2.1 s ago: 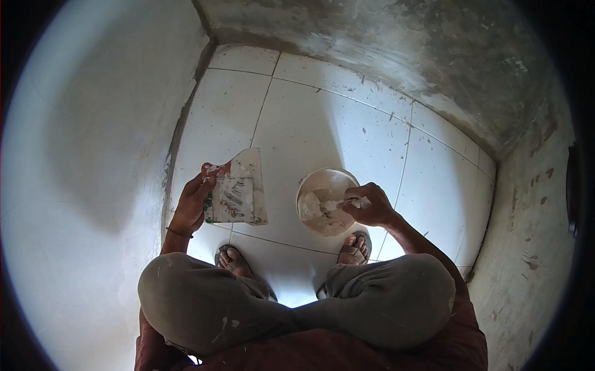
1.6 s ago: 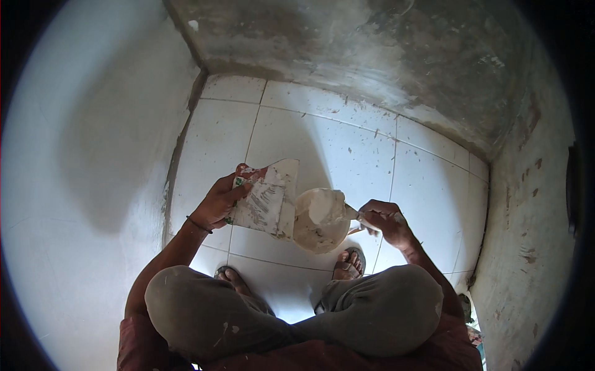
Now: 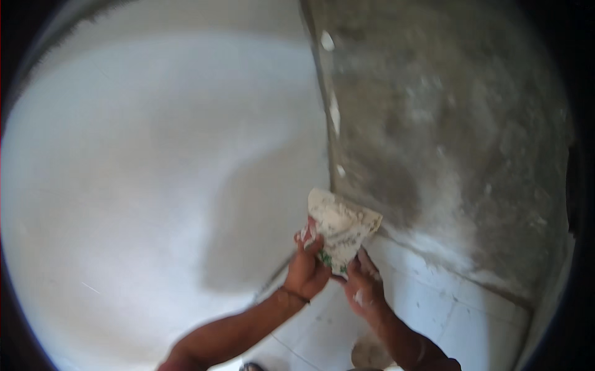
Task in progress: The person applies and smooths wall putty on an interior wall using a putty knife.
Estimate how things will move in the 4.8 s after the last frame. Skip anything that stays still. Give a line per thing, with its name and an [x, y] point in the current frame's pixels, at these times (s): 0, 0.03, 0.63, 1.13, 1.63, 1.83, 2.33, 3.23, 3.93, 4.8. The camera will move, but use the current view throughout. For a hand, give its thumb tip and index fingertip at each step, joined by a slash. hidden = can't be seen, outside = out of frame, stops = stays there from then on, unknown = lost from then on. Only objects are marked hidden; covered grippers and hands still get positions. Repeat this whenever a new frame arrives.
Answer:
wide red plastic scraper: [342, 223] [334, 218] [270, 209] [259, 230] [253, 223] [265, 219] [304, 214] [277, 237] [275, 247] [255, 229]
square metal scraper with green edge: [338, 249] [333, 241] [288, 227] [278, 246] [273, 239] [274, 243] [280, 245] [234, 237] [204, 216] [206, 237]
left hand: [323, 236]/[326, 223] [314, 234]/[316, 218] [251, 232]/[266, 223] [246, 246]/[260, 237] [239, 244]/[256, 229] [241, 240]/[260, 229] [260, 248]/[272, 244] [215, 230]/[230, 213] [208, 235]/[207, 213] [205, 254]/[202, 230]
right hand: [350, 266]/[349, 241] [344, 260]/[343, 235] [305, 239]/[299, 227] [302, 256]/[303, 246] [309, 253]/[305, 243] [305, 253]/[305, 241] [303, 251]/[304, 242] [300, 260]/[294, 242] [304, 241]/[299, 228] [278, 226]/[258, 210]

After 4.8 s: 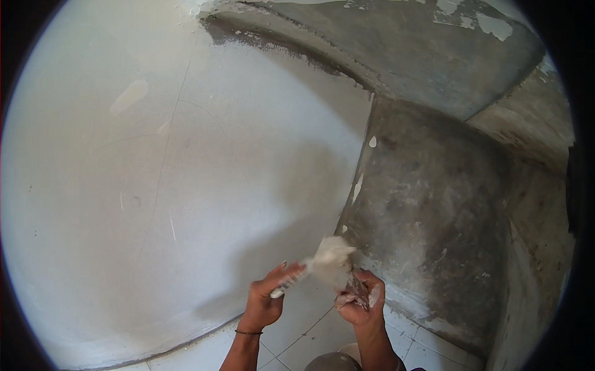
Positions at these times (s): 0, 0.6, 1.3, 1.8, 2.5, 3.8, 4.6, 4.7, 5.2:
wide red plastic scraper: [342, 272] [376, 164] [401, 113] [395, 106] [322, 64] [356, 88] [249, 322] [250, 308] [250, 270]
square metal scraper with green edge: [296, 276] [149, 299] [71, 304] [68, 312] [75, 309] [75, 314] [182, 316] [191, 322] [187, 344]
left hand: [284, 290]/[302, 270] [147, 307]/[172, 288] [74, 315]/[68, 286] [78, 332]/[60, 297] [73, 322]/[56, 291] [78, 327]/[57, 292] [177, 326]/[182, 310] [185, 333]/[191, 313] [180, 358]/[180, 339]
right hand: [360, 270]/[348, 260] [386, 179]/[385, 166] [410, 115]/[401, 108] [399, 103]/[393, 99] [312, 45]/[331, 44] [342, 91]/[349, 79] [264, 298]/[249, 290] [270, 298]/[253, 289] [267, 300]/[276, 257]

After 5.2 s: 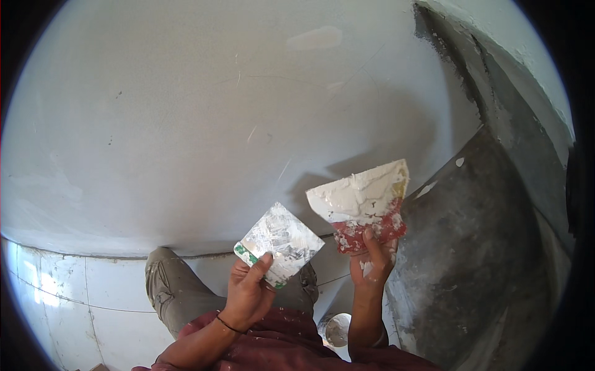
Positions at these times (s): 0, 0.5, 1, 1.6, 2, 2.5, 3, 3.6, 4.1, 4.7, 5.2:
wide red plastic scraper: [363, 206] [364, 212] [367, 212] [362, 217] [329, 232] [388, 191] [473, 121] [446, 76] [402, 302] [361, 288] [357, 279]
square metal scraper with green edge: [279, 245] [291, 227] [318, 225] [281, 200] [286, 219] [248, 220] [135, 227] [113, 224] [231, 271] [346, 278] [342, 265]
left hand: [267, 256]/[272, 239] [283, 239]/[288, 219] [310, 233]/[319, 214] [276, 220]/[281, 200] [268, 225]/[276, 203] [234, 233]/[256, 216] [128, 246]/[129, 229] [114, 246]/[117, 234] [219, 280]/[223, 264] [354, 288]/[356, 284] [345, 273]/[349, 273]
right hand: [367, 234]/[383, 206] [352, 246]/[366, 231] [352, 244]/[360, 226] [364, 238]/[375, 218] [355, 244]/[338, 227] [401, 221]/[395, 194] [464, 116]/[476, 122] [424, 75]/[444, 75] [405, 309]/[412, 299] [361, 315]/[357, 316] [349, 348]/[354, 347]

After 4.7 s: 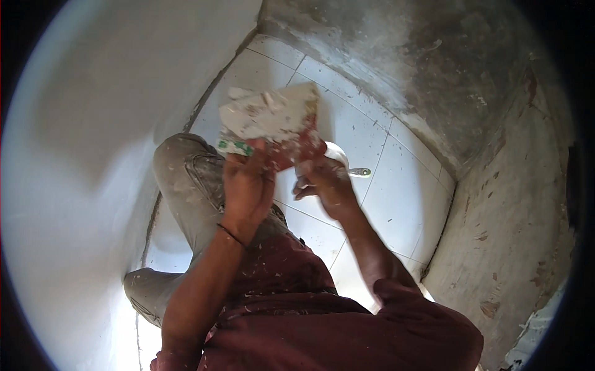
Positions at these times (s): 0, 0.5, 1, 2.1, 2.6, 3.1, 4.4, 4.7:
wide red plastic scraper: [277, 125] [271, 107] [247, 113] [252, 111] stops
square metal scraper with green edge: [234, 139] [232, 110] [214, 116] [218, 113] stops
narrow putty knife with handle: [355, 173] [336, 185] [333, 191] [331, 184] [332, 175] [336, 173] [311, 172] [313, 176]
left hand: [259, 142]/[260, 131] [245, 116]/[252, 109] [231, 121]/[234, 114] [235, 116]/[239, 111] [238, 117]/[243, 112] [237, 119]/[240, 114] [239, 117]/[241, 112] [240, 117]/[242, 110]
right hand: [314, 160]/[312, 160] [345, 180]/[350, 175] [332, 189]/[334, 191] [334, 174]/[339, 170] [335, 174]/[340, 168] [340, 177]/[343, 167] [313, 172]/[315, 171] [317, 173]/[318, 172]

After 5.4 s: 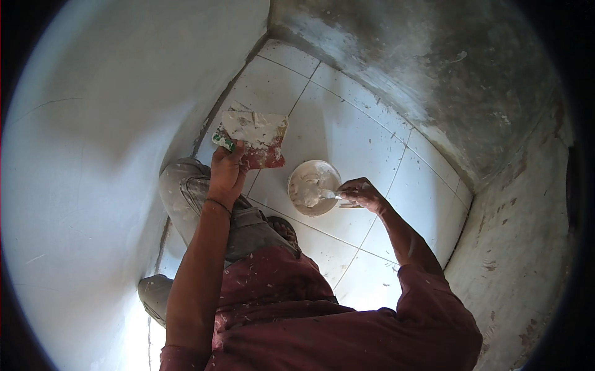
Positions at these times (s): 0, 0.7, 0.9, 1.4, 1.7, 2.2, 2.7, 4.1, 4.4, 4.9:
wide red plastic scraper: [257, 138] [296, 172] [300, 177] [294, 180] [293, 177] [288, 173] [284, 163] [123, 190] [74, 265] [65, 352]
square metal scraper with green edge: [224, 134] [273, 138] [278, 139] [270, 140] [269, 139] [265, 137] [250, 130] [120, 320] [112, 304] [99, 352]
narrow putty knife with handle: [332, 195] [351, 184] [343, 183] [344, 175] [348, 174] [353, 172] [343, 185] [338, 217] stops
left hand: [241, 141]/[246, 134] [279, 153]/[281, 144] [279, 158]/[285, 145] [272, 158]/[278, 146] [271, 157]/[277, 145] [268, 154]/[273, 142] [254, 145]/[257, 136] [129, 333]/[118, 317] [123, 323]/[109, 295] [108, 364]/[78, 327]
right hand: [341, 196]/[339, 193] [370, 190]/[362, 183] [352, 193]/[352, 177] [355, 183]/[355, 168] [362, 183]/[362, 169] [369, 180]/[367, 166] [358, 192]/[357, 184] [172, 224]/[137, 161] [140, 317]/[79, 260] [135, 369]/[98, 363]

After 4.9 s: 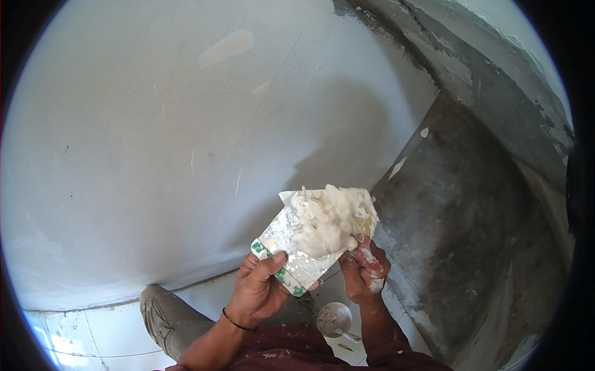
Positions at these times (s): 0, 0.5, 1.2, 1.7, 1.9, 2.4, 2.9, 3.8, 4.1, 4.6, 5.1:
wide red plastic scraper: [353, 223] [344, 240] [324, 259] [333, 251] [340, 251] [314, 254] [320, 243] [483, 172] [499, 162] [509, 163] [522, 176]
square metal scraper with green edge: [297, 246] [310, 242] [297, 245] [272, 238] [256, 223] [288, 231] [257, 256] [166, 254] [167, 252] [147, 261] [148, 267]
left hand: [280, 256]/[295, 231] [294, 254]/[306, 230] [281, 256]/[297, 238] [246, 252]/[276, 236] [253, 246]/[259, 234] [292, 262]/[287, 227] [243, 273]/[257, 251] [167, 282]/[167, 262] [169, 280]/[160, 250] [151, 286]/[139, 262] [153, 292]/[151, 283]
right hand: [346, 254]/[341, 239] [331, 268]/[325, 261] [345, 256]/[330, 241] [360, 258]/[344, 235] [370, 258]/[355, 239] [341, 263]/[328, 247] [349, 258]/[334, 238] [489, 185]/[492, 172] [502, 168]/[505, 161] [514, 167]/[515, 160] [525, 175]/[532, 167]

